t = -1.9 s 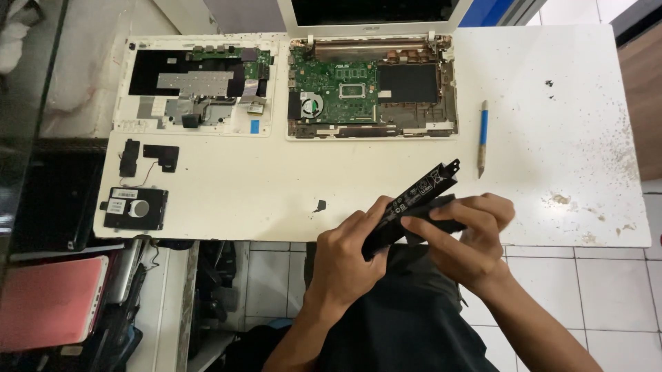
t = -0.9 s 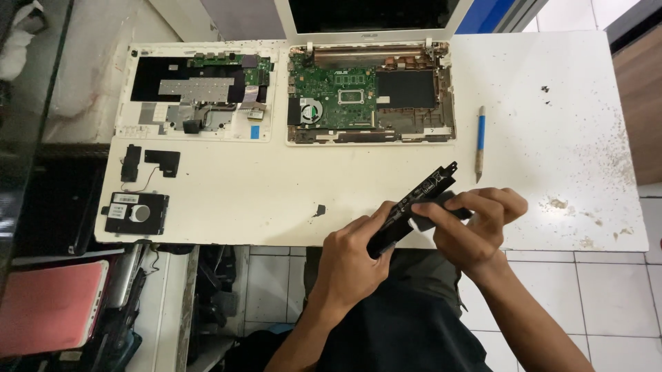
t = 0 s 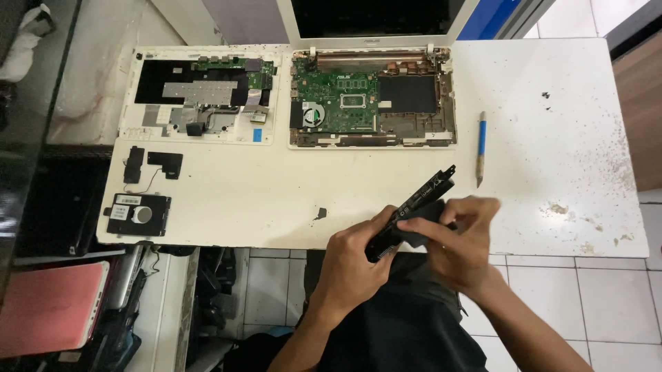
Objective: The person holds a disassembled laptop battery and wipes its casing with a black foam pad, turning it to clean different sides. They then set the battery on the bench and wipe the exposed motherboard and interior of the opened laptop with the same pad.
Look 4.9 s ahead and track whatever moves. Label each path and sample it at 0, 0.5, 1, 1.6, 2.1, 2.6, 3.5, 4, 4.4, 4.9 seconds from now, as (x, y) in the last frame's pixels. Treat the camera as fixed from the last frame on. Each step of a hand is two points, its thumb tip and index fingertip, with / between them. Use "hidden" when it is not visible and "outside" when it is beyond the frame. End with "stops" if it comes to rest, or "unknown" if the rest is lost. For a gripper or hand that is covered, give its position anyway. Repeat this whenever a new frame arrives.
long black laptop battery: (407, 215) (406, 217) (399, 211) (394, 205) (376, 199) (389, 205) (387, 206) (395, 200) (405, 198) (394, 204)
black foam pad: (426, 221) (430, 220) (421, 227) (422, 218) (391, 243) (485, 212) (464, 203) (476, 187) (363, 243) (370, 233)
left hand: (400, 244)/(393, 205) (399, 247)/(393, 207) (395, 238)/(387, 200) (391, 231)/(386, 198) (383, 226)/(378, 194) (370, 237)/(367, 207) (271, 269)/(280, 178) (306, 198)/(360, 187) (313, 211)/(366, 190) (299, 237)/(336, 177)
right hand: (442, 208)/(413, 214) (434, 207)/(410, 216) (422, 217)/(416, 217) (415, 219)/(412, 212) (397, 238)/(393, 236) (483, 216)/(474, 213) (464, 199)/(455, 192) (467, 181)/(465, 177) (372, 261)/(359, 236) (390, 241)/(367, 224)

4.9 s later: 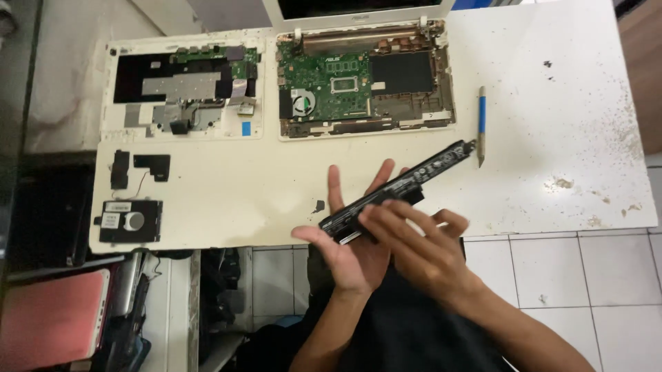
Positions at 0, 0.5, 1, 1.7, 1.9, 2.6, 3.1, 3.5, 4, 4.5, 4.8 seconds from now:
long black laptop battery: (396, 192) (400, 204) (396, 204) (403, 205) (381, 196) (400, 200) (402, 199) (386, 206) (389, 211) (391, 219) (380, 219)
black foam pad: (372, 224) (417, 191) (407, 199) (373, 222) (428, 167) (364, 210) (370, 208) (440, 191) (438, 193) (379, 220) (457, 196)
left hand: (299, 232)/(334, 167) (305, 238)/(326, 177) (299, 228)/(322, 169) (303, 226)/(329, 169) (283, 223)/(309, 164) (300, 214)/(339, 164) (306, 219)/(346, 172) (279, 226)/(323, 176) (289, 226)/(336, 187) (317, 214)/(345, 186) (296, 216)/(324, 200)
right hand: (394, 232)/(369, 215) (428, 211)/(397, 195) (433, 201)/(395, 194) (402, 213)/(369, 208) (440, 178)/(411, 172) (394, 202)/(361, 202) (385, 212)/(361, 207) (457, 192)/(426, 192) (451, 194)/(426, 194) (401, 210)/(376, 208) (469, 185)/(439, 189)

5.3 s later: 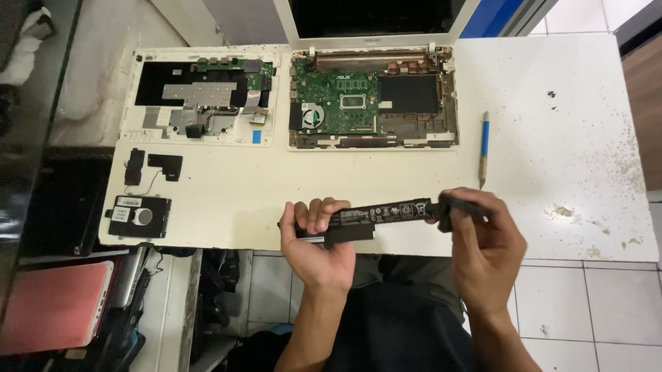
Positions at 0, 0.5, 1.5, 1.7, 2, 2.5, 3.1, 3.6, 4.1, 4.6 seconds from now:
long black laptop battery: (362, 218) (359, 231) (354, 242) (353, 241) (353, 238) (375, 209) (380, 207) (370, 219) (353, 213) (271, 184)
black foam pad: (457, 209) (427, 257) (465, 264) (451, 230) (467, 214) (407, 218) (420, 208) (450, 208) (410, 208) (336, 190)
left hand: (286, 203)/(302, 230) (306, 203)/(307, 228) (301, 204)/(304, 230) (289, 206)/(297, 232) (289, 205)/(296, 229) (301, 205)/(312, 217) (312, 205)/(323, 217) (271, 204)/(311, 199) (311, 195)/(321, 184) (229, 182)/(218, 179)
right hand: (451, 208)/(443, 194) (425, 242)/(422, 242) (457, 262)/(441, 281) (433, 245)/(437, 251) (454, 211)/(443, 227) (414, 211)/(416, 223) (464, 182)/(439, 185) (457, 200)/(443, 204) (415, 192)/(402, 208) (323, 184)/(314, 182)

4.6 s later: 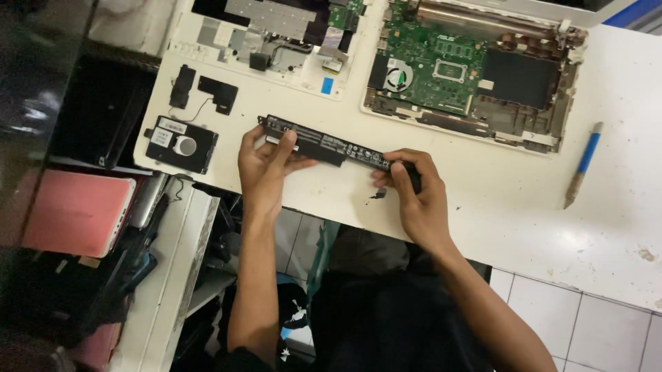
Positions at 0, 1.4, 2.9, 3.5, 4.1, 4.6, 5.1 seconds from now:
long black laptop battery: (335, 150) (306, 122) stops
black foam pad: (412, 176) (362, 146) (535, 24) (470, 10) (496, 14) (505, 21) (505, 12)
left hand: (289, 136)/(273, 128) (263, 122)/(239, 105) (489, 131)/(485, 146) (492, 130)/(486, 144) (498, 132)/(484, 144) stops
right hand: (400, 166)/(388, 160) (356, 147)/(356, 130) (557, 35)/(551, 21) (492, 15)/outside (496, 26)/(490, 25) (518, 14)/(504, 18) (507, 17)/(496, 9)

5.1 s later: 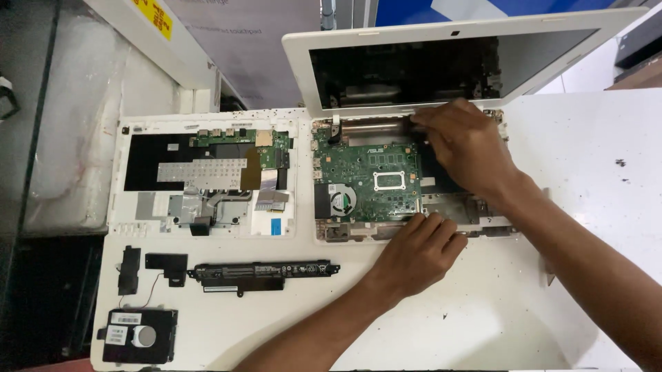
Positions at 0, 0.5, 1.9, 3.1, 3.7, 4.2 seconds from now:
black foam pad: (417, 126) (345, 138) (437, 133) (380, 130) (357, 134) (349, 137)
right hand: (421, 129)/(408, 126) (360, 143)/(349, 136) (467, 140)/(432, 126) (394, 134)/(385, 128) (378, 143)/(354, 123) (366, 144)/(350, 132)

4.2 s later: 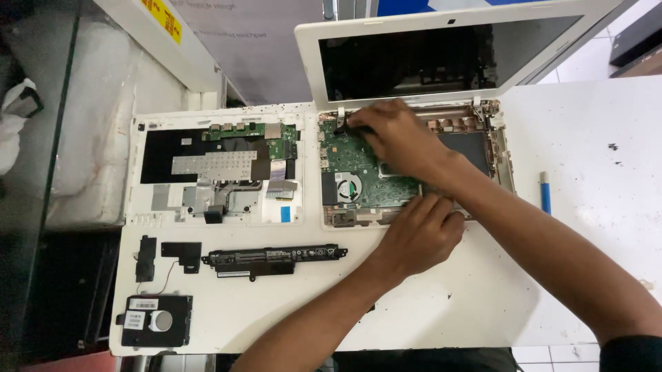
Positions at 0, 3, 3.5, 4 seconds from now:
black foam pad: (354, 126) (456, 195) (458, 193) (455, 179)
left hand: (463, 221)/(447, 226) (449, 192)/(440, 198) (451, 191)/(441, 197) (444, 192)/(438, 184)

